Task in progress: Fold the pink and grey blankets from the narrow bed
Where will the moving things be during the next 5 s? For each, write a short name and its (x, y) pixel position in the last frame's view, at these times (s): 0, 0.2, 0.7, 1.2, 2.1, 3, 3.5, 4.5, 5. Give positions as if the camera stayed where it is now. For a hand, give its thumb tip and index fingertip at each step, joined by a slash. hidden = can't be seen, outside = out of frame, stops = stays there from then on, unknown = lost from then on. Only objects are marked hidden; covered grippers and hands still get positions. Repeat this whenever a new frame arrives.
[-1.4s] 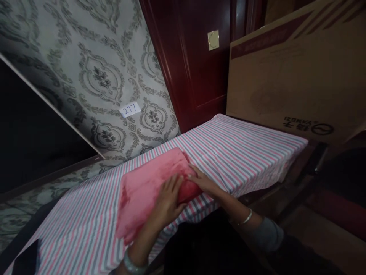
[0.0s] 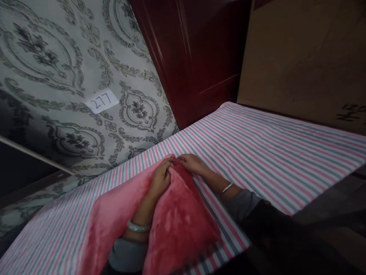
left hand: (166, 173)/(174, 170) (164, 173)/(172, 169) (163, 173)/(169, 169) (159, 169)/(163, 169) (155, 165)/(158, 169) (162, 168)/(165, 169) (162, 168)/(165, 169) (175, 175)/(177, 182) (168, 172)/(171, 175)
right hand: (180, 162)/(176, 160) (181, 161)/(177, 161) (174, 163)/(176, 163) (173, 159)/(171, 161) (159, 164)/(164, 157) (168, 172)/(168, 158) (193, 212)/(184, 211) (185, 191)/(181, 194) (179, 166)/(176, 163)

